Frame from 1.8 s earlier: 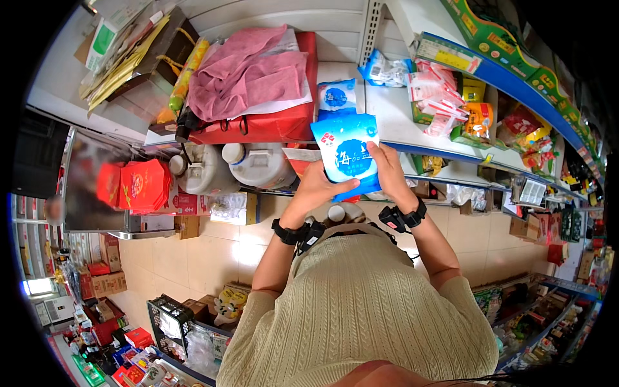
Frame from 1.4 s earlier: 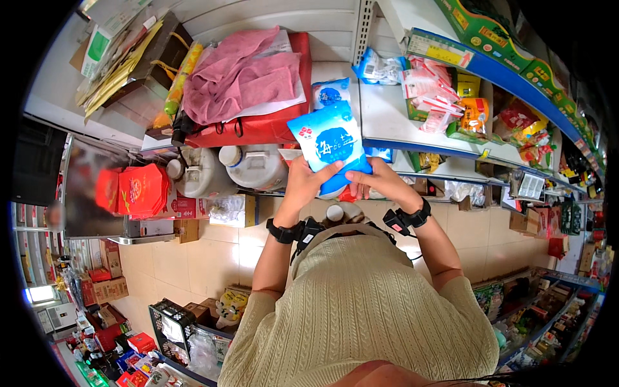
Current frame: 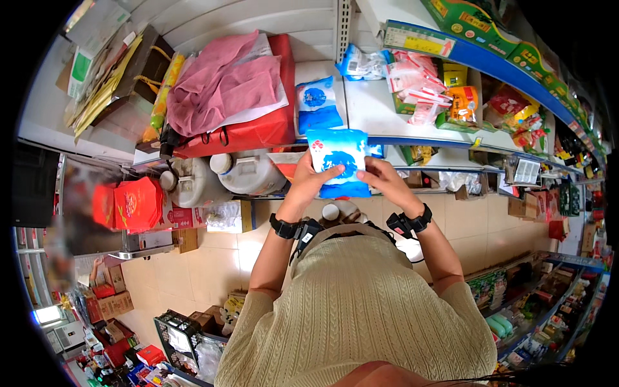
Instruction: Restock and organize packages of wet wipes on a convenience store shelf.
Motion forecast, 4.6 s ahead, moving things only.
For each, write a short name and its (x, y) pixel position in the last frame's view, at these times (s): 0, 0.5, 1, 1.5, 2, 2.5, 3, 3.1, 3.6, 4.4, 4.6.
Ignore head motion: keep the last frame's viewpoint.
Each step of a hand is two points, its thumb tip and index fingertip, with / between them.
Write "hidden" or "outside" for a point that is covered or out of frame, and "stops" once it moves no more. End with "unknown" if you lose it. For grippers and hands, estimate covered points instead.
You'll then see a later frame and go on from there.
blue and white packet: (339, 163) (362, 170) (367, 180) (362, 180) (372, 173) (327, 96) (325, 101) (328, 102) (326, 97) (326, 102) (326, 102)
left hand: (344, 167)/(336, 149) (356, 170)/(355, 163) (362, 168)/(363, 175) (357, 157)/(358, 167) (361, 164)/(364, 162) (317, 92)/(301, 78) (336, 108)/(311, 88) (339, 110)/(313, 89) (347, 116)/(338, 90) (344, 162)/(338, 136) (330, 151)/(329, 134)
right hand: (355, 177)/(353, 170) (368, 168)/(363, 161) (376, 169)/(373, 169) (373, 170)/(369, 166) (399, 153)/(388, 165) (393, 162)/(382, 172) (377, 168)/(372, 177) (370, 166)/(366, 175) (358, 85)/(365, 86) (364, 61)/(366, 63) (373, 62)/(372, 64)

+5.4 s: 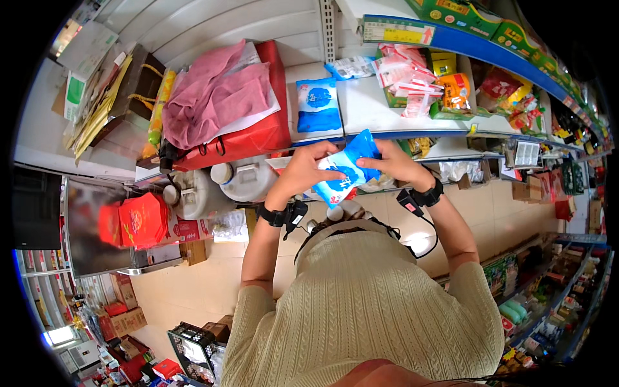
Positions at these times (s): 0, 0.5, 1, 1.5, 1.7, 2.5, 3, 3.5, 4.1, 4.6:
blue and white packet: (346, 168) (334, 147) (343, 151) (335, 166) (331, 171) (337, 166) (344, 178) (340, 156) (365, 120) (359, 103)
left hand: (342, 177)/(340, 156) (329, 158)/(326, 151) (334, 156)/(330, 149) (322, 157)/(321, 155) (315, 157)/(316, 157) (320, 156)/(315, 141) (330, 161)/(329, 150) (327, 156)/(328, 152) (355, 130)/(340, 110) (328, 116)/(317, 94)
right hand: (359, 162)/(355, 157) (353, 157)/(352, 144) (356, 163)/(356, 150) (366, 162)/(366, 164) (362, 169)/(363, 168) (353, 153)/(346, 150) (348, 167)/(342, 158) (346, 169)/(347, 144) (369, 130)/(375, 108) (358, 120)/(358, 97)

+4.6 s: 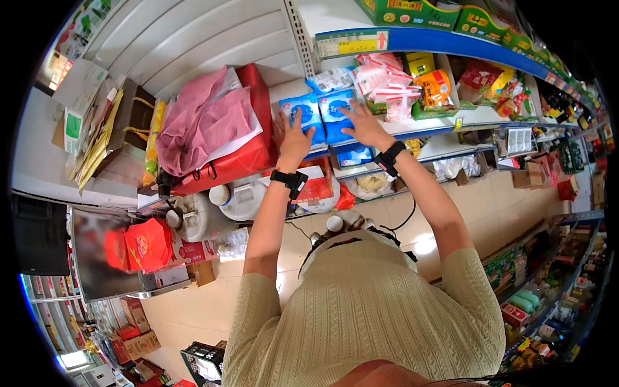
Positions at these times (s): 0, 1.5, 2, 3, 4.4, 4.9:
blue and white packet: (330, 80) (321, 63) (340, 124) (331, 160) (306, 180) (304, 176)
left hand: (313, 131)/(300, 110) (317, 131)/(300, 112) (319, 130)/(324, 125) (312, 144)/(309, 140) (278, 172)/(284, 161) (280, 174)/(280, 162)
right hand: (343, 131)/(340, 108) (330, 62)/(331, 53) (363, 108)/(360, 109) (347, 157)/(343, 144) unknown

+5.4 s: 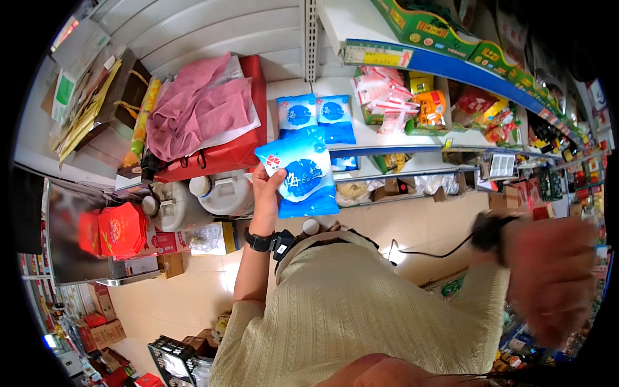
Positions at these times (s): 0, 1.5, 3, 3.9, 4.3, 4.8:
blue and white packet: (302, 173) (329, 178) (325, 186) (336, 117) (329, 103) (334, 107)
left hand: (281, 169)/(281, 156) (301, 170)/(299, 155) (319, 185)/(321, 182) (302, 149)/(294, 116) (297, 131)/(291, 102) (294, 188)/(293, 180)

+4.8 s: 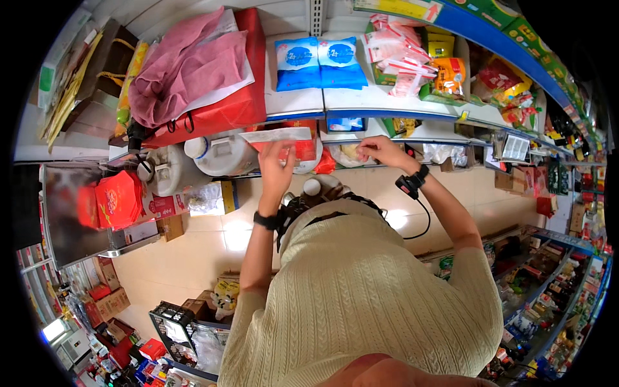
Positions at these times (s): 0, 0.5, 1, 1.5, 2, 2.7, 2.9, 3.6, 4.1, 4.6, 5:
blue and white packet: (345, 124) (345, 130) (345, 136) (352, 171) (334, 175) (303, 172) (303, 172) (292, 167) (279, 175) (238, 175) (215, 172)
pink cloth: (186, 70) (186, 70) (186, 70) (186, 70) (186, 70) (186, 70) (186, 70) (186, 70) (186, 70) (178, 70) (161, 102)
left hand: (293, 150)/(292, 141) (288, 192)/(289, 190) (309, 190)/(307, 185) (346, 174)/(347, 164) (329, 169)/(329, 161) (298, 155)/(301, 150) (297, 152)/(300, 149) (283, 143)/(289, 150) (265, 146)/(277, 164) (216, 162)/(238, 164) (179, 157)/(202, 164)
right hand: (360, 148)/(359, 152) (343, 114)/(343, 115) (359, 127)/(359, 128) (361, 171)/(359, 158) (334, 169)/(335, 151) (306, 150)/(310, 143) (308, 148)/(313, 143) (329, 126)/(325, 112) (309, 173)/(295, 149) (215, 67)/(214, 53) (189, 144)/(185, 139)

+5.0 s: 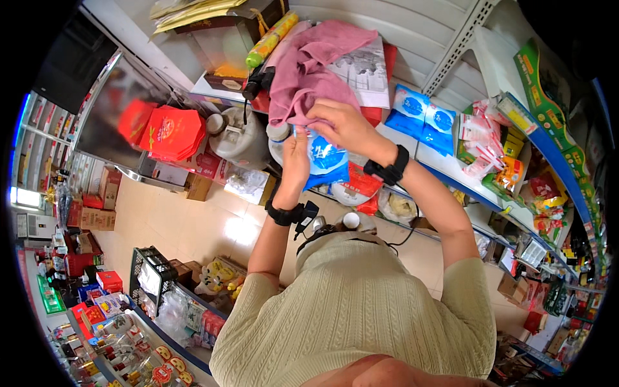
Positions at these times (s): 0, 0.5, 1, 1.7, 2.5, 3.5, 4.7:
blue and white packet: (326, 159) (306, 154) (281, 125) (322, 139) (402, 172) (405, 178) (410, 104)
pink cloth: (309, 74) (312, 71) (317, 84) (326, 60) stops
left hand: (297, 128)/(309, 146) (272, 127)/(290, 145) (252, 121)/(273, 109) (280, 123)/(306, 113) (395, 191)/(394, 181) (402, 173)/(400, 162) (396, 118)/(414, 99)
right hand: (319, 123)/(318, 116) (316, 122)/(310, 113) (307, 141)/(307, 133) (351, 153)/(345, 142) (406, 184)/(401, 173) (414, 181)/(408, 175) (428, 142)/(433, 113)

